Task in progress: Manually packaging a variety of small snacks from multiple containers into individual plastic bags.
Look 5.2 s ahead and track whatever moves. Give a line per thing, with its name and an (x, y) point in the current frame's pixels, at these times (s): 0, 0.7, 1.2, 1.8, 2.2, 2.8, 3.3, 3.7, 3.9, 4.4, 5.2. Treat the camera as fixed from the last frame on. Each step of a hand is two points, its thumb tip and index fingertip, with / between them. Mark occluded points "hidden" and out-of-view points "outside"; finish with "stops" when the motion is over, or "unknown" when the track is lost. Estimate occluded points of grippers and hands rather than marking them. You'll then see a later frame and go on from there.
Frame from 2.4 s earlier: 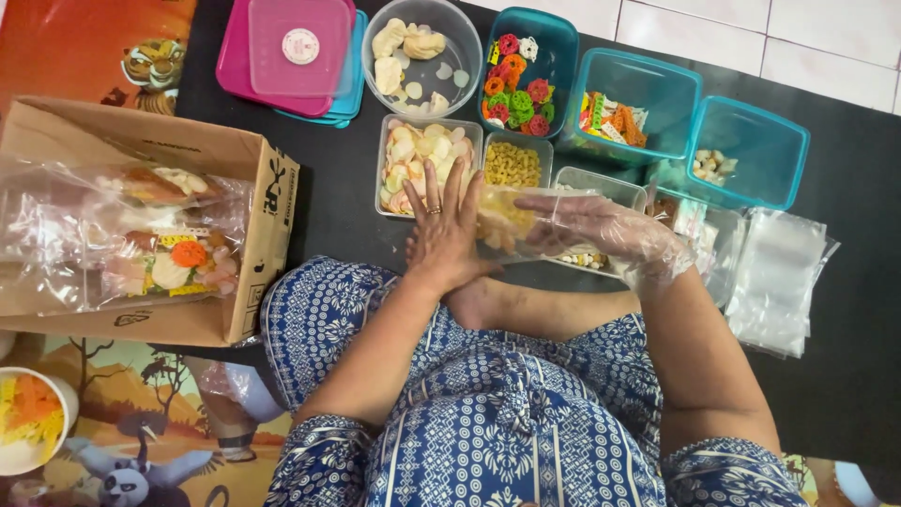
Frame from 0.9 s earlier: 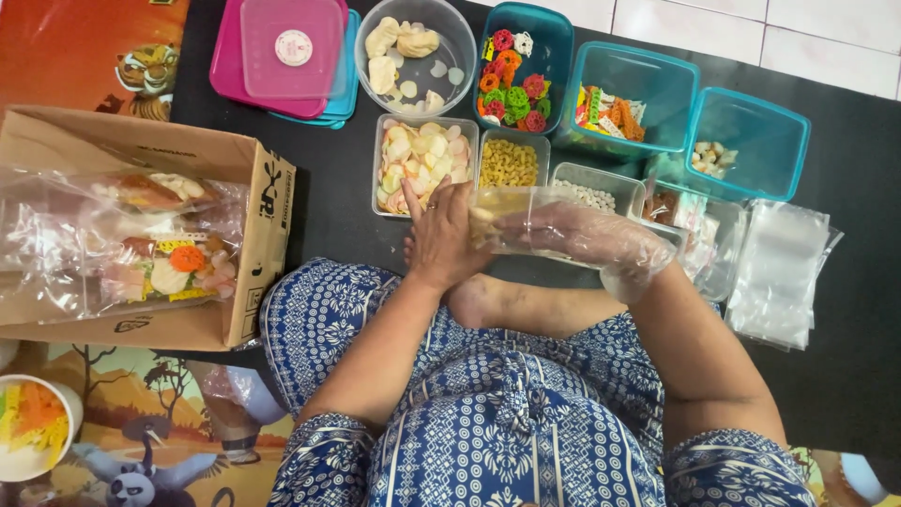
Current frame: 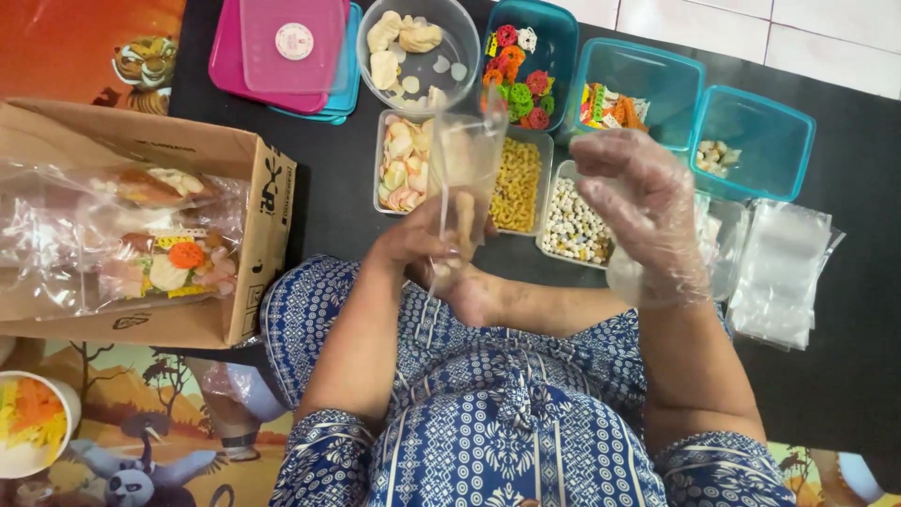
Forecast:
clear plastic bag: (462, 190) (491, 212) (466, 157) (455, 149) (459, 152) (465, 147) (468, 155) (469, 160) (469, 161) (468, 154) (463, 133)
yellow flower-shaped cracker: hidden hidden hidden hidden hidden hidden hidden hidden hidden (527, 57) (468, 148)
left hand: (461, 256)/(474, 234) (474, 282)/(499, 205) (471, 219)/(432, 150) (455, 181)/(405, 126) (463, 180)/(408, 127) (459, 168)/(410, 129) (449, 165)/(410, 131) (454, 165)/(413, 133) (455, 165)/(414, 133) (453, 164)/(410, 129) (456, 165)/(408, 128)
right hand: (582, 181)/(576, 150) (521, 222)/(526, 215) (639, 138)/(623, 136) (522, 96)/(511, 86) (531, 82)/(522, 69) (558, 65)/(545, 48) (526, 109)/(530, 96) (548, 101)/(557, 87) (545, 108)/(556, 92) (531, 77)/(540, 82) (513, 104)/(515, 95)

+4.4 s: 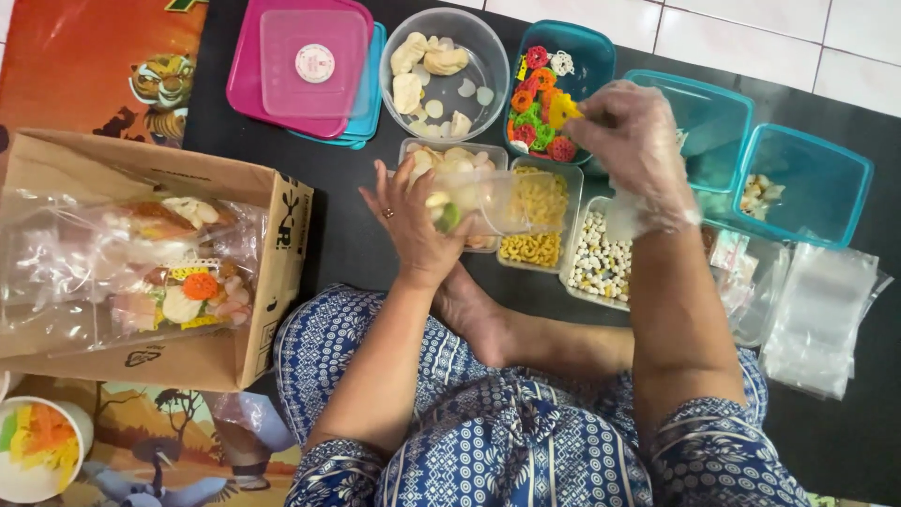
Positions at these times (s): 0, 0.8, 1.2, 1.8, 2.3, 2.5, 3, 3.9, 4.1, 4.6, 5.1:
clear plastic bag: (493, 201) (489, 182) (467, 179) (481, 193) (477, 186) (480, 182) (443, 169) (445, 207) (402, 224) (343, 260) (342, 225)
green flower-shaped cracker: (448, 217) (449, 216) (441, 208) (446, 213) (444, 213) (444, 213) (432, 208) hidden hidden hidden hidden
yellow flower-shaped cracker: (562, 108) (492, 192) (454, 202) (461, 208) (459, 207) (460, 206) (457, 223) (449, 257) (429, 288) (370, 317) (375, 286)
white flower-shaped cracker: (562, 63) (562, 63) (562, 63) (564, 77) (566, 91) (557, 153) hidden hidden hidden (362, 300) (362, 270)
left hand: (477, 210)/(433, 174) (479, 209)/(431, 171) (467, 209)/(416, 168) (467, 207)/(429, 175) (471, 208)/(427, 172) (476, 207)/(429, 167) (465, 196)/(393, 164) (477, 264)/(417, 195) (456, 315)/(440, 223) (365, 350)/(424, 240) (383, 305)/(403, 205)
right hand: (564, 128)/(574, 135) (545, 161)/(548, 151) (607, 56)/(599, 50) (551, 129)/(557, 73) (567, 81)/(564, 96) (554, 140)/(557, 127) (590, 168)/(584, 149) (522, 249)/(520, 237) (475, 222)/(476, 199) (454, 193)/(460, 182) (474, 176)/(463, 165)

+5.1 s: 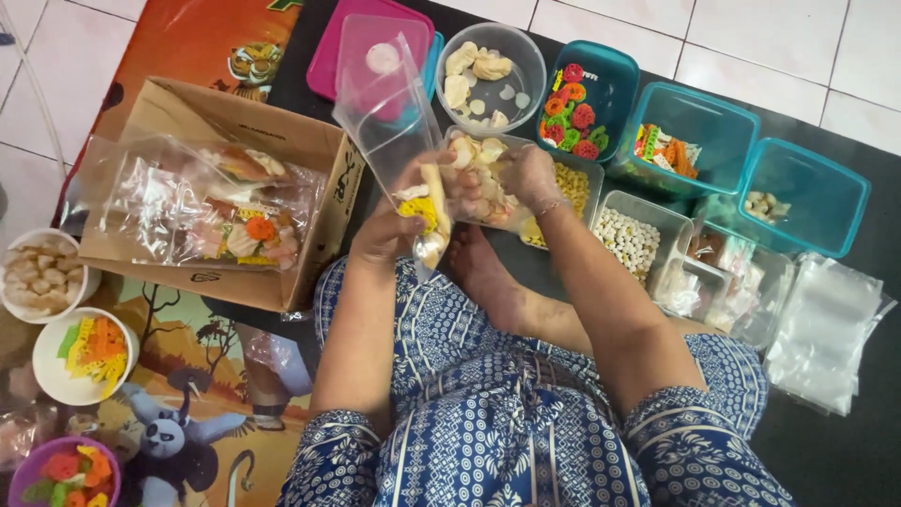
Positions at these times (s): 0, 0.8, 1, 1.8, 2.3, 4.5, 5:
clear plastic bag: (400, 155) (420, 168) (422, 165) (466, 165) (479, 171) (484, 181) (491, 177)
yellow flower-shaped cracker: (418, 213) (426, 211) (424, 214) (438, 213) hidden hidden hidden
white flower-shaped cracker: (411, 193) (418, 200) (418, 201) (434, 198) (453, 200) (459, 209) (463, 209)
left hand: (425, 224)/(450, 150) (446, 223)/(431, 166) (458, 229)/(433, 166) (463, 221)/(423, 161) (482, 228)/(448, 163) (485, 228)/(447, 173) (492, 227)/(452, 171)
right hand: (504, 170)/(495, 160) (488, 175)/(497, 172) (494, 170)/(493, 167) (522, 141)/(520, 126) (514, 142)/(500, 130) unknown

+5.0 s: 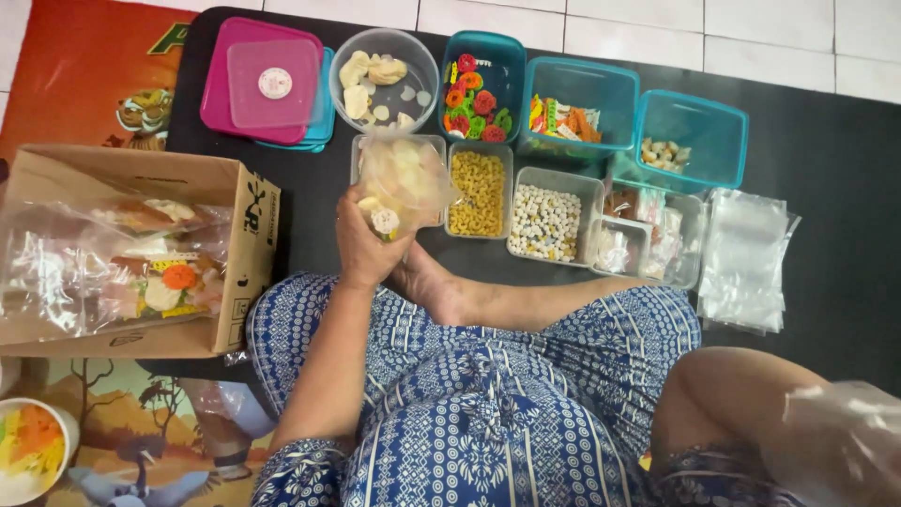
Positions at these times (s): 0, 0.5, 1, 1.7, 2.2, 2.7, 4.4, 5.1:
clear plastic bag: (403, 183) (415, 185) (412, 182) (412, 182) (421, 181) (423, 182) (423, 175) (420, 174)
orange lattice cracker strip: hidden hidden hidden hidden (586, 90) (580, 97) (406, 198) (404, 196)
left hand: (415, 231)/(362, 185) (417, 226)/(371, 182) (421, 223)/(371, 173) (420, 222)/(372, 175) (425, 220)/(378, 173) (426, 220)/(381, 174) (423, 217)/(376, 171) (420, 215)/(374, 170)

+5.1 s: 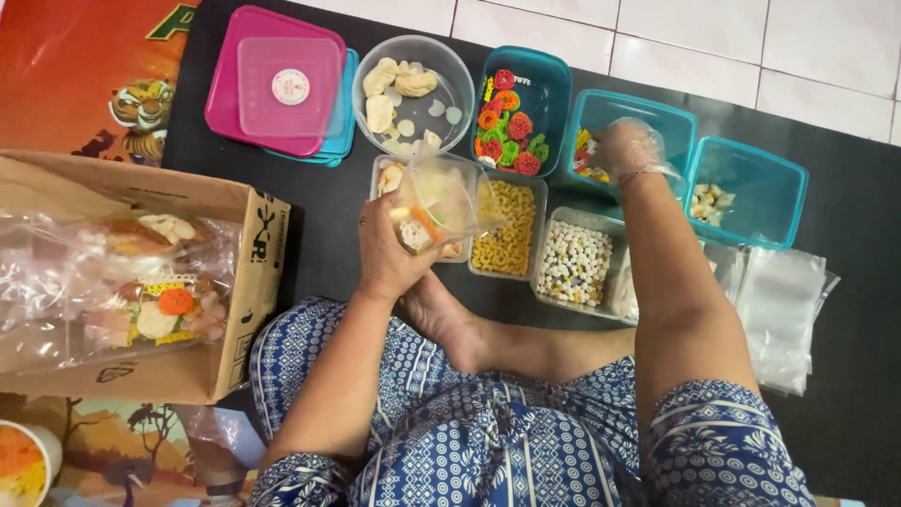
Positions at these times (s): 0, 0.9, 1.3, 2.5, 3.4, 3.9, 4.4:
clear plastic bag: (445, 200) (446, 197) (452, 201) (486, 229) (499, 257) (534, 269) (549, 283)
orange lattice cracker strip: (425, 223) (427, 222) (432, 222) (463, 254) (488, 295) (509, 302) (515, 310)
white lattice cracker strip: hidden (620, 141) (564, 158) (454, 262) (469, 296) (496, 307) (506, 311)
left hand: (440, 243)/(396, 193) (443, 243)/(400, 190) (447, 241)/(403, 193) (477, 274)/(432, 225) (502, 321)/(451, 255) (520, 323)/(480, 254) (521, 328)/(487, 265)
right hand: (598, 153)/(600, 152) (619, 134)/(620, 141) (561, 155)/(558, 144) (657, 258)/(655, 253) (637, 252)/(636, 248) (635, 249)/(635, 246) (667, 343)/(680, 314)

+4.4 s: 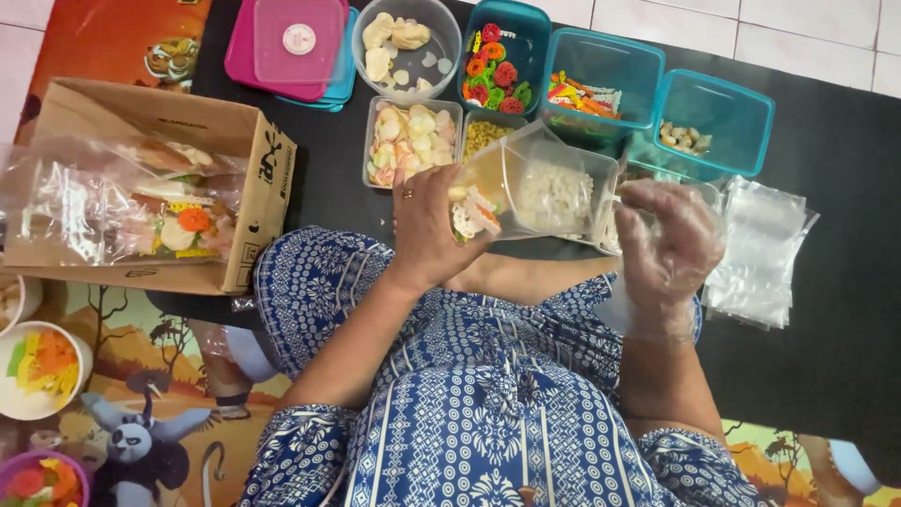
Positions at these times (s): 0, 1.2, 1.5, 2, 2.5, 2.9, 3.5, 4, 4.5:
clear plastic bag: (515, 186) (468, 178) (400, 151) (387, 156) (400, 137) (427, 131) (552, 112) (589, 130) (589, 132)
green flower-shaped cracker: hidden hidden hidden hidden hidden hidden hidden (549, 194) (569, 197)
yellow flower-shaped cracker: hidden hidden hidden hidden hidden hidden hidden (566, 186) (591, 186)
handful of pale round crackers: hidden hidden hidden hidden (428, 183) (454, 178) hidden hidden hidden
orange lattice cracker strip: (486, 213) hidden hidden (403, 185) (409, 134) (435, 131) (511, 151) (576, 140) (600, 130)
white lattice cracker strip: (477, 214) hidden hidden hidden hidden hidden (499, 159) (555, 147) (580, 145)
left hand: (493, 234)/(458, 167) (465, 237)/(429, 156) (417, 197)/(356, 122) (404, 227)/(404, 96) (368, 182)/(467, 54) (424, 170)/(489, 59) (548, 197)/(476, 59) (515, 211)/(503, 161) (534, 230)/(503, 156)
right hand: (609, 211)/(621, 187) (557, 200)/(550, 204) (544, 198)/(543, 192) (560, 204)/(559, 199) (564, 207)/(559, 207) (558, 208)/(556, 206) (534, 142)/(525, 118) (622, 135)/(603, 115) (637, 136)/(628, 121)

